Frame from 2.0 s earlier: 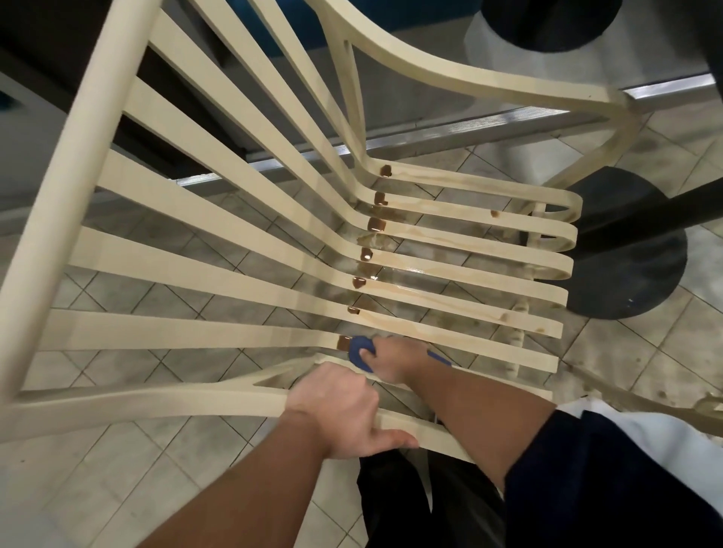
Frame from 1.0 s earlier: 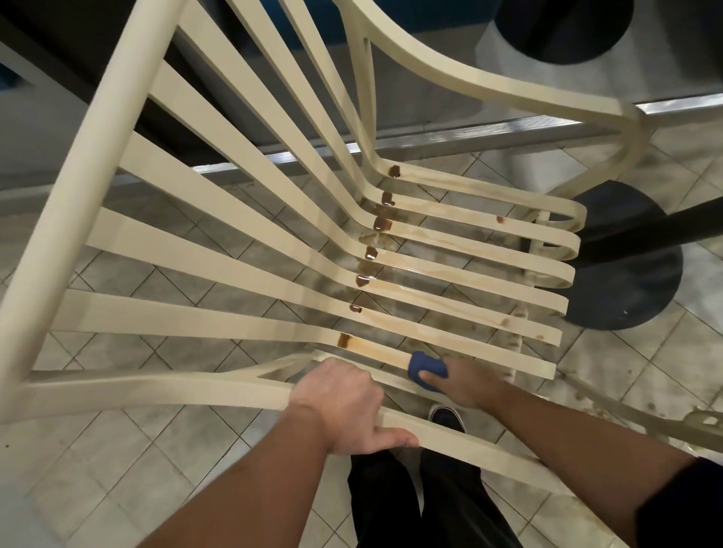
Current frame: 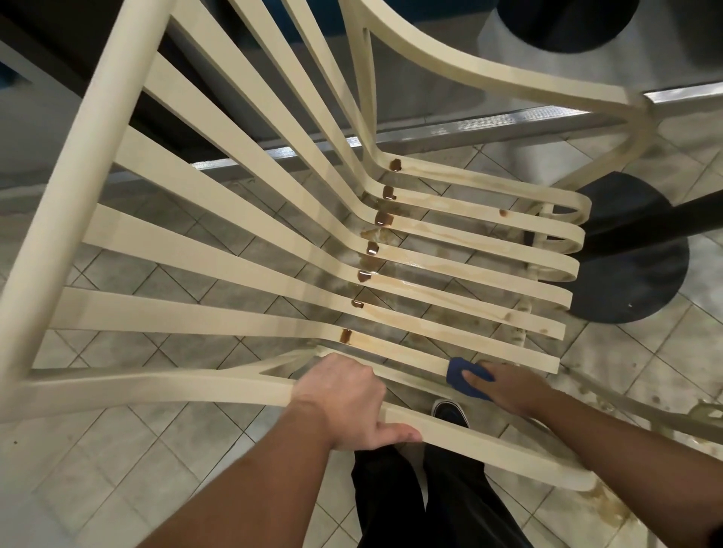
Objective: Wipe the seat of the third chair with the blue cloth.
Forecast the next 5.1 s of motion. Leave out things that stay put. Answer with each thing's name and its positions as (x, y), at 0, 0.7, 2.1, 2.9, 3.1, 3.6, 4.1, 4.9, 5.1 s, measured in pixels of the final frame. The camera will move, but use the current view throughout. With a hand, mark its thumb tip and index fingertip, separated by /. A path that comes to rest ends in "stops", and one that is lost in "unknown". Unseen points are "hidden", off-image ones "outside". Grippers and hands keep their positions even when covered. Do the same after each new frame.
blue cloth: (467, 377) (374, 348) (453, 375) (352, 341) (403, 357) (411, 358) (348, 338) (504, 386) (529, 393)
right hand: (463, 372)/(476, 387) (374, 350)/(390, 358) (445, 372)/(462, 383) (351, 339)/(367, 349) (403, 359)/(415, 368) (399, 352)/(426, 373) (357, 338)/(360, 342) (509, 389)/(506, 391) (543, 395)/(535, 392)

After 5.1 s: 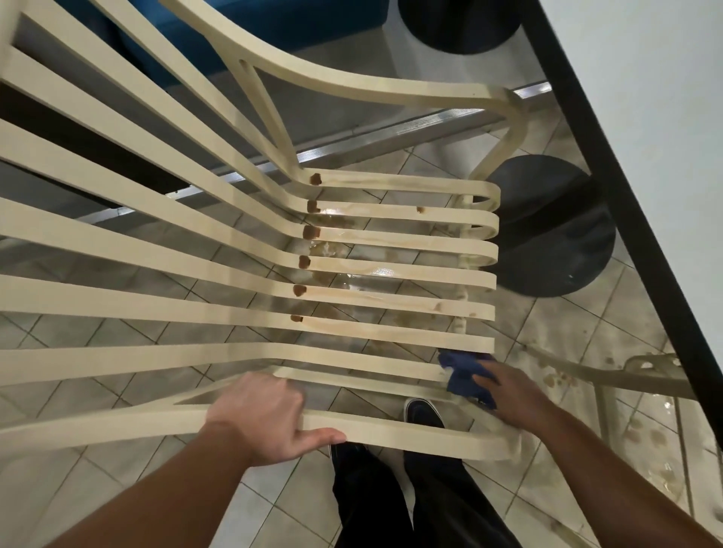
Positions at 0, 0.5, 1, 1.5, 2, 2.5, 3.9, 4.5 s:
blue cloth: (468, 376) (466, 337) (441, 346) (429, 369) (469, 372) (419, 344) (336, 346) (361, 348)
right hand: (479, 376)/(473, 375) (470, 361)/(467, 344) (451, 360)/(452, 353) (450, 376)/(440, 377) (472, 362)/(475, 361) (443, 382)/(423, 342) (311, 321)/(323, 325) (336, 319)/(351, 327)

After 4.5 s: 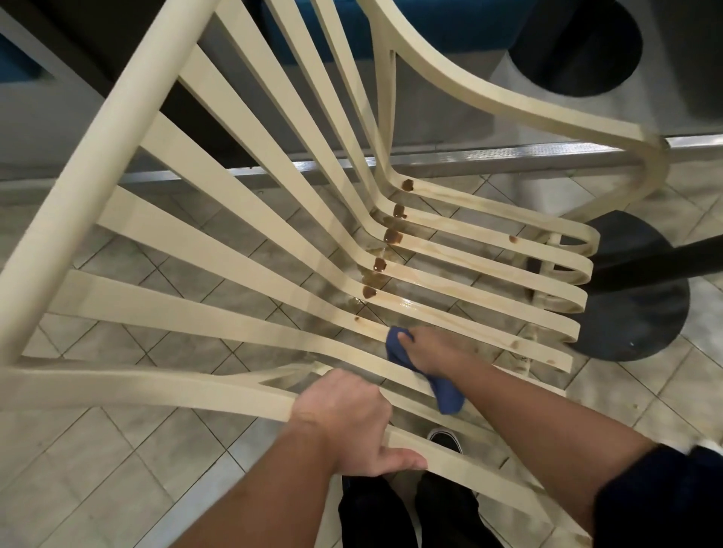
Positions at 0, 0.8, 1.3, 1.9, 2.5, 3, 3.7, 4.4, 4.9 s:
blue cloth: (420, 367) (492, 391) (365, 338) (485, 389) (395, 341) (472, 384) (453, 379) (522, 403) (469, 378)
left hand: (426, 459)/(351, 432) (427, 462)/(350, 434) (426, 459)/(355, 435) (428, 465)/(347, 435) (430, 467)/(348, 430) stops
right hand: (402, 331)/(411, 343) (494, 366)/(502, 376) (368, 337)/(371, 325) (489, 367)/(499, 377) (388, 334)/(394, 332) (459, 358)/(468, 367) (439, 350)/(444, 352) (518, 374)/(523, 384) (457, 353)/(457, 359)

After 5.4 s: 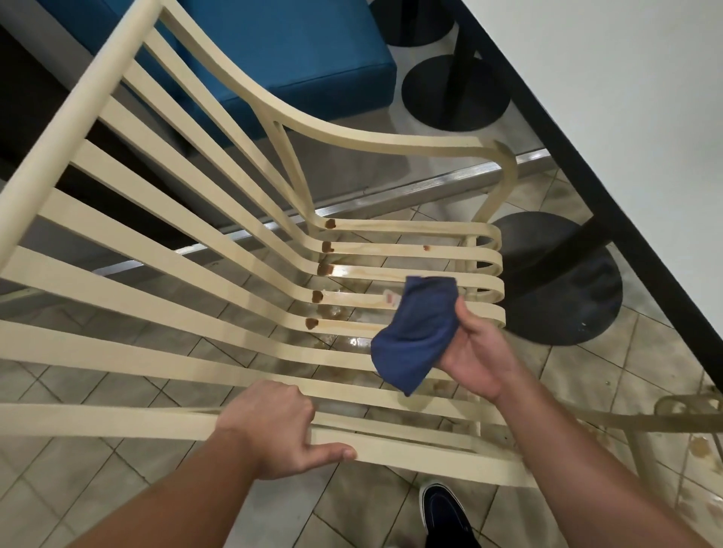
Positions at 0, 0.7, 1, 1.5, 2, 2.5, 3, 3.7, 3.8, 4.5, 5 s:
blue cloth: (416, 331) (485, 345) (554, 329) (473, 342) (384, 337) (351, 334) (429, 341) (331, 334) (348, 335) (358, 342) (317, 336)
right hand: (456, 298)/(421, 297) (492, 340)/(480, 330) (534, 335)/(538, 333) (453, 366)/(451, 327) (366, 359)/(361, 330) (337, 357)/(331, 328) (411, 367)/(404, 337) (315, 356)/(308, 327) (327, 358)/(318, 330) (335, 374)/(327, 346) (293, 363)/(289, 330)

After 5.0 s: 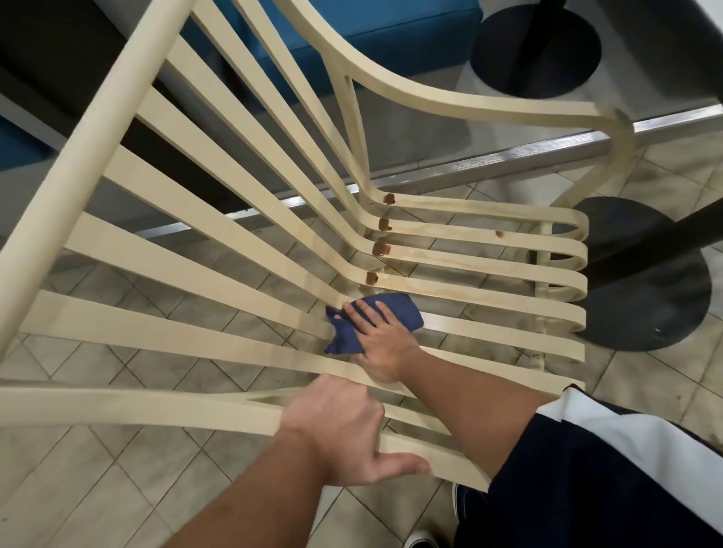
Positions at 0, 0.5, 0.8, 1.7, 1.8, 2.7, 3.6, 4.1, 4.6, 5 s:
blue cloth: (372, 322) (465, 339) (450, 333) (418, 337) (443, 341) (632, 308) (467, 298) (415, 288) (506, 304) (525, 309)
right hand: (347, 349)/(342, 312) (445, 367)/(434, 331) (422, 355)/(411, 321) (402, 369)/(384, 339) (424, 374)/(406, 342) (626, 298)/(622, 300) (433, 317)/(436, 280) (386, 307)/(386, 271) (482, 325)/(477, 286) (487, 323)/(493, 289)

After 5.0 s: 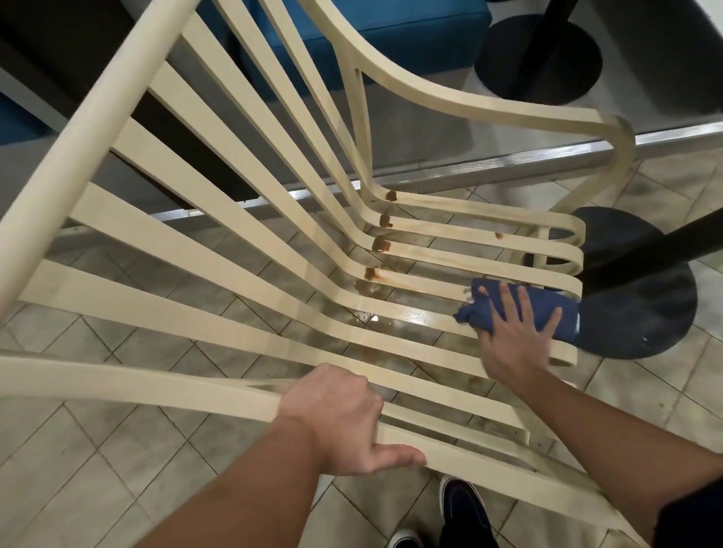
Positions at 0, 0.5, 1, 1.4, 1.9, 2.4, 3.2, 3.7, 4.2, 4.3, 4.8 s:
blue cloth: (520, 311) (413, 286) (479, 301) (541, 315) (457, 295) (400, 283) (515, 332) (530, 333) (468, 323) (451, 318) (384, 302)
right hand: (482, 323)/(489, 290) (377, 301)/(384, 268) (451, 318)/(450, 284) (524, 336)/(522, 301) (421, 309)/(425, 276) (374, 298)/(374, 271) (516, 325)/(513, 316) (533, 324)/(570, 298) (466, 305)/(489, 294) (447, 296)/(467, 293) (382, 277)/(401, 275)

